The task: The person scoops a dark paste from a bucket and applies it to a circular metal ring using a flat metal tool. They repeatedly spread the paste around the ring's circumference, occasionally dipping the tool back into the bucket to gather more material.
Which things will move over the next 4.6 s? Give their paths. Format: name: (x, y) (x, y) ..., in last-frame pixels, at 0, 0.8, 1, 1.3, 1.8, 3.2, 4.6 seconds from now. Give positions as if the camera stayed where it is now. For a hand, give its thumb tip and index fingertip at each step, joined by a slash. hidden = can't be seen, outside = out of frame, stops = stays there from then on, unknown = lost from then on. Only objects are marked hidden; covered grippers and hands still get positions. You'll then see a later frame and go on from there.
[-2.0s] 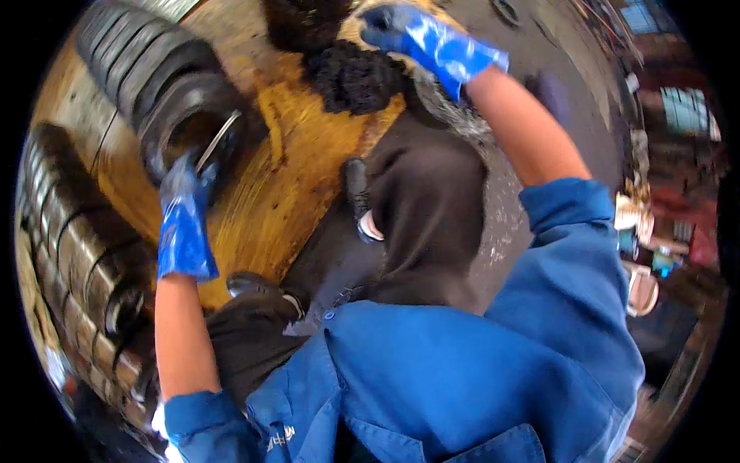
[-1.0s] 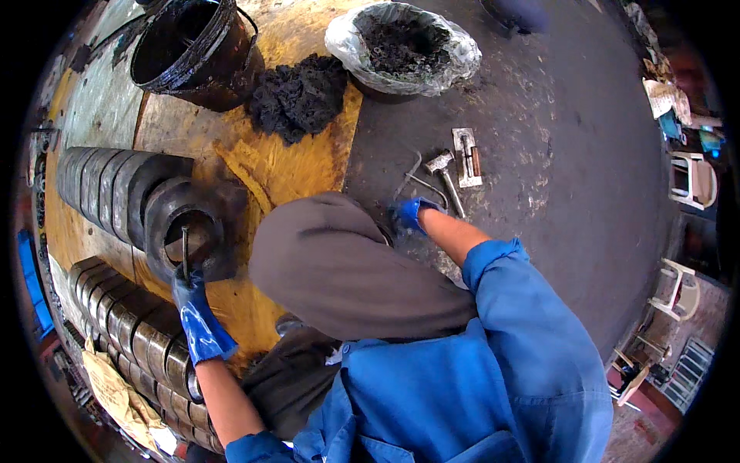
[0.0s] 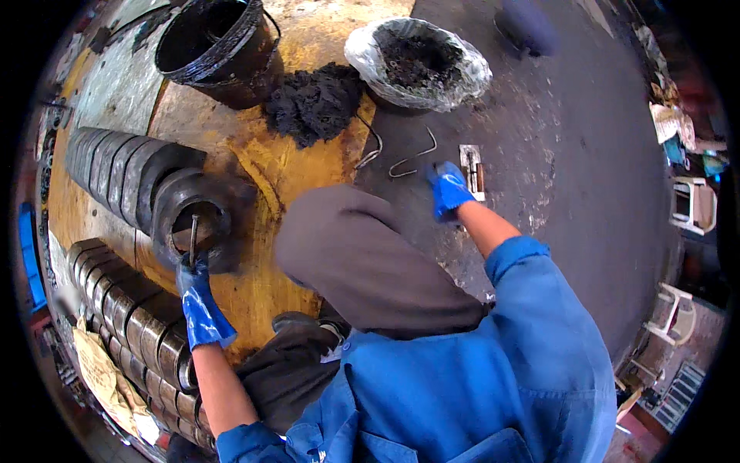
steel hammer: (439, 176) (448, 182) (452, 193) (457, 150) (82, 284) (181, 275) (199, 253)
flat metal scraper with cross rod: (193, 240) (202, 239) (204, 235) (208, 226) (208, 229) (213, 227) (216, 239)
left hand: (201, 252)/(194, 251) (210, 256)/(198, 254) (208, 256)/(194, 251) (210, 249)/(201, 240) (210, 244)/(207, 245) (213, 244)/(211, 241) (210, 246)/(212, 243)
right hand: (435, 182)/(434, 176) (452, 202)/(455, 193) (450, 196)/(450, 197) (462, 144)/(462, 155) (153, 187)/(164, 176) (213, 260)/(225, 256) (227, 254)/(233, 249)

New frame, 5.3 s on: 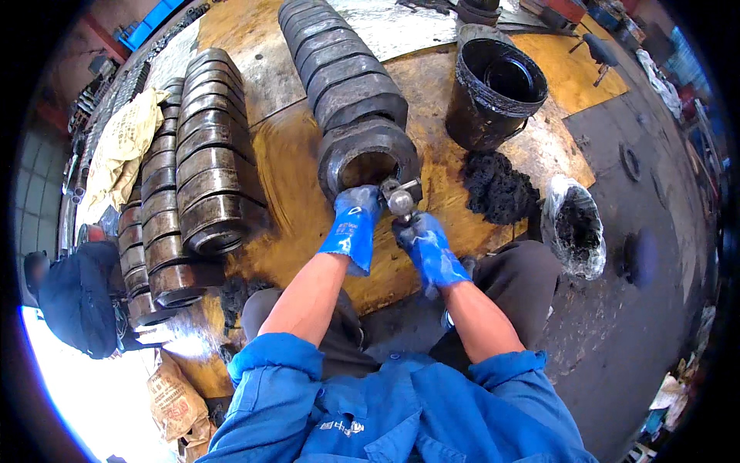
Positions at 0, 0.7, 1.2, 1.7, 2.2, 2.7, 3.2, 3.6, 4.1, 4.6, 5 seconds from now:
steel hammer: (400, 203) (407, 190) (426, 179) (575, 159) (519, 321) (506, 307) (532, 276) stops
flat metal scraper with cross rod: (399, 189) (386, 193) (389, 202) (390, 203) (359, 173) (346, 187) (355, 168) (406, 183) (464, 160) (437, 153) (419, 153)
left hand: (380, 200)/(377, 198) (376, 200)/(375, 198) (370, 207)/(371, 203) (371, 205)/(370, 203) (362, 197)/(358, 185) (337, 197)/(334, 194) (342, 190)/(339, 175) (393, 207)/(396, 198) (386, 191)/(374, 180) (345, 158)/(359, 164) (333, 158)/(354, 162)
right hand: (398, 218)/(402, 217) (398, 208)/(400, 205) (409, 200)/(407, 201) (556, 190)/(554, 183) (517, 309)/(514, 312) (491, 321)/(484, 326) (555, 205)/(563, 197) (423, 207)/(419, 193) (476, 167)/(474, 175) (449, 151)/(442, 150) (426, 153)/(421, 154)

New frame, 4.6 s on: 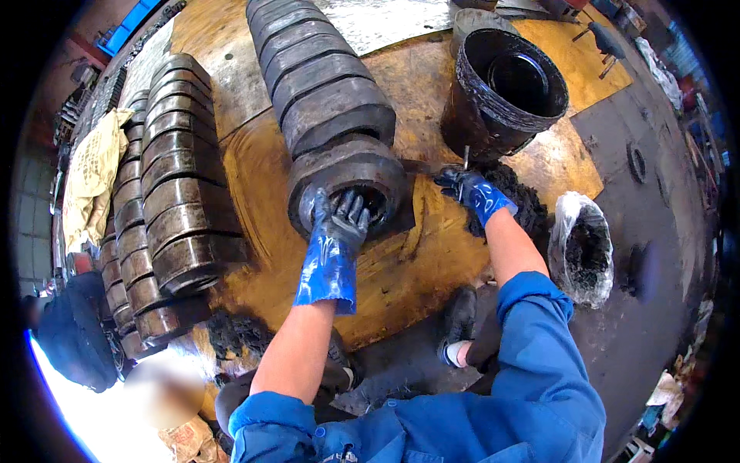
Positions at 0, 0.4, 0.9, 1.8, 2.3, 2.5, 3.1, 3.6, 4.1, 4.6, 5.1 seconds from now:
flat metal scraper with cross rod: (432, 170) (411, 168) (403, 170) (382, 170) (399, 175) (409, 183) (401, 180) (441, 146) (499, 50) (291, 231) (297, 207)
heavy steel bearing housing: (348, 189) (348, 187) (355, 211) (357, 228) stops
greasy metal ring: hidden hidden (352, 170) (352, 170) (352, 170) (367, 162) (355, 159) (309, 130) (154, 95) (131, 121) (128, 114)
left hand: (320, 193)/(339, 193) (306, 193)/(332, 190) (323, 236)/(347, 225) (397, 289)/(405, 284) (361, 172)/(336, 172) (389, 182)/(366, 172) (358, 170)/(346, 161) (279, 144)/(267, 139) (159, 163)/(170, 143) (155, 185)/(158, 160) (156, 190)/(159, 157)
right hand: (447, 168)/(438, 167) (419, 168)/(413, 169) (419, 168)/(409, 170) (411, 164)/(399, 165) (420, 174)/(411, 174) (426, 184)/(416, 182) (420, 183)/(415, 180) (473, 170)/(464, 165) (566, 109)/(510, 86) (361, 280)/(317, 270) (366, 260)/(316, 259)

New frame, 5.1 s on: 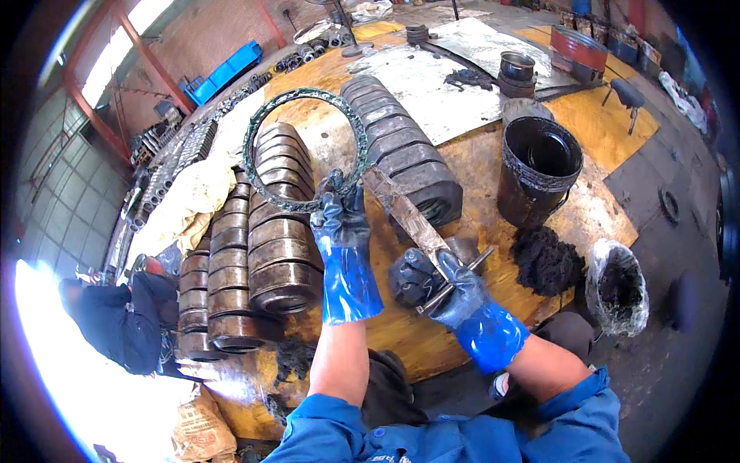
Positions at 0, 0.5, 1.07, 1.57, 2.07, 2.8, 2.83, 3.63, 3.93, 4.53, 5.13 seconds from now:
flat metal scraper with cross rod: (410, 220) (421, 214) (464, 199) (485, 190) (481, 194) (477, 206) (476, 205) (466, 224) (450, 245) (491, 186) (475, 191)
greasy metal ring: (305, 150) (311, 147) (349, 151) (382, 169) (393, 191) (408, 209) (407, 209) (416, 225) (427, 231) (377, 171) (385, 173)
left hand: (329, 195)/(329, 180) (337, 199)/(334, 183) (358, 209)/(359, 194) (378, 222)/(380, 212) (378, 238)/(382, 227) (382, 250)/(387, 239) (381, 251)/(387, 239) (383, 260)/(390, 248) (390, 262)/(396, 250) (363, 216)/(368, 209) (377, 220)/(378, 211)
right hand: (445, 253)/(418, 250) (455, 244)/(425, 247) (494, 226)/(465, 218) (518, 219)/(490, 215) (522, 227)/(502, 221) (522, 235)/(506, 231) (522, 235)/(506, 231) (519, 247)/(497, 239) (497, 266)/(478, 257) (526, 224)/(505, 218) (503, 221)/(488, 213)

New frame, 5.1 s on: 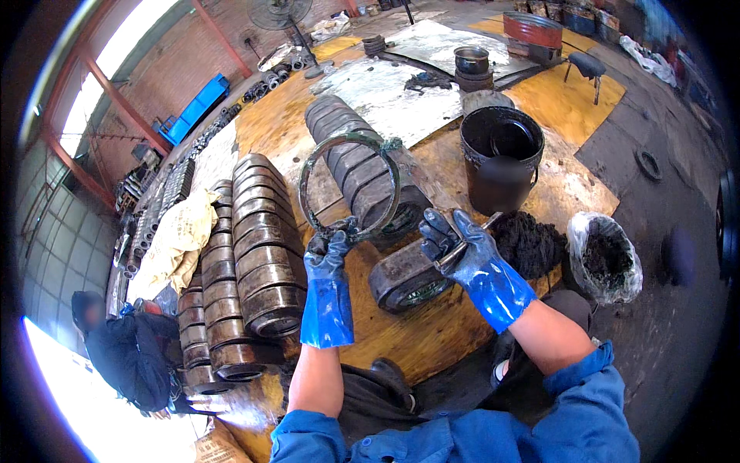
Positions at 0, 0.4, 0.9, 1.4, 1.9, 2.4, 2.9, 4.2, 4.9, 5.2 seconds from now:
flat metal scraper with cross rod: (428, 191) (421, 194) (416, 202) (423, 193) (412, 202) (436, 189) (424, 194) (597, 284) (621, 294) (616, 323)
greasy metal ring: (349, 189) (312, 183) (316, 186) (339, 196) (363, 206) (362, 198) (365, 210) (319, 209) (328, 206) (322, 198)
left hand: (342, 233)/(343, 224) (313, 231)/(314, 219) (314, 236)/(314, 225) (327, 248)/(330, 238) (341, 249)/(345, 240) (346, 242)/(348, 233) (348, 250)/(349, 239) (306, 244)/(308, 238) (310, 239)/(314, 234) (314, 233)/(319, 226)
right hand: (461, 214)/(444, 210) (456, 219)/(434, 217) (450, 223)/(425, 224) (465, 213)/(437, 216) (464, 216)/(438, 217) (469, 210)/(450, 210) (459, 212)/(439, 216) (590, 296)/(594, 293) (620, 313)/(613, 309) (608, 346)/(603, 337)

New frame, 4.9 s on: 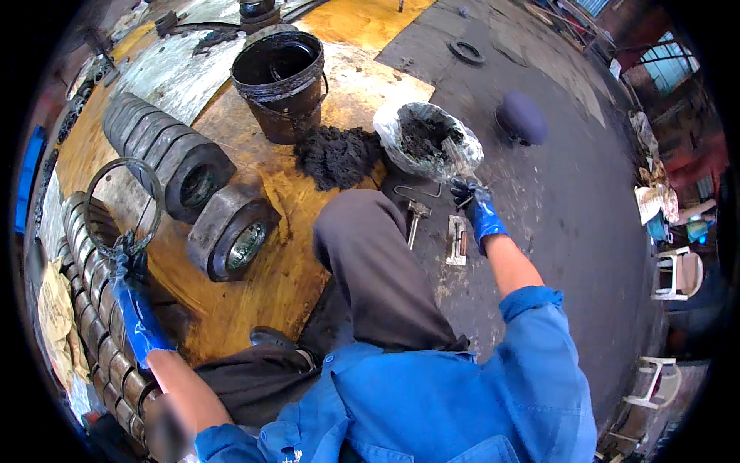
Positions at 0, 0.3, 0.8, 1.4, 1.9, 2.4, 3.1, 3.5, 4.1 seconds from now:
flat metal scraper with cross rod: (459, 164) (468, 193) (447, 78) (168, 178) (142, 171) (170, 173) (173, 172) (166, 177) (161, 208)
greasy metal ring: (123, 208) (112, 204) (84, 204) (101, 210) (137, 207) (128, 206) (137, 209) (146, 211) (124, 216)
left hand: (121, 252)/(123, 244) (120, 243)/(122, 234) (105, 263)/(100, 247) (115, 258)/(115, 247) (145, 251)/(142, 240) (135, 251)/(133, 241) (142, 252)/(141, 243) (150, 251)/(147, 242) (129, 255)/(130, 246)
right hand: (465, 183)/(456, 181) (471, 217)/(460, 211) (443, 107)/(426, 101) (198, 174)/(186, 189) (170, 190)/(168, 187) (186, 175)/(180, 185) (197, 177)/(193, 179) (188, 188)/(188, 181) (197, 198)/(192, 204)

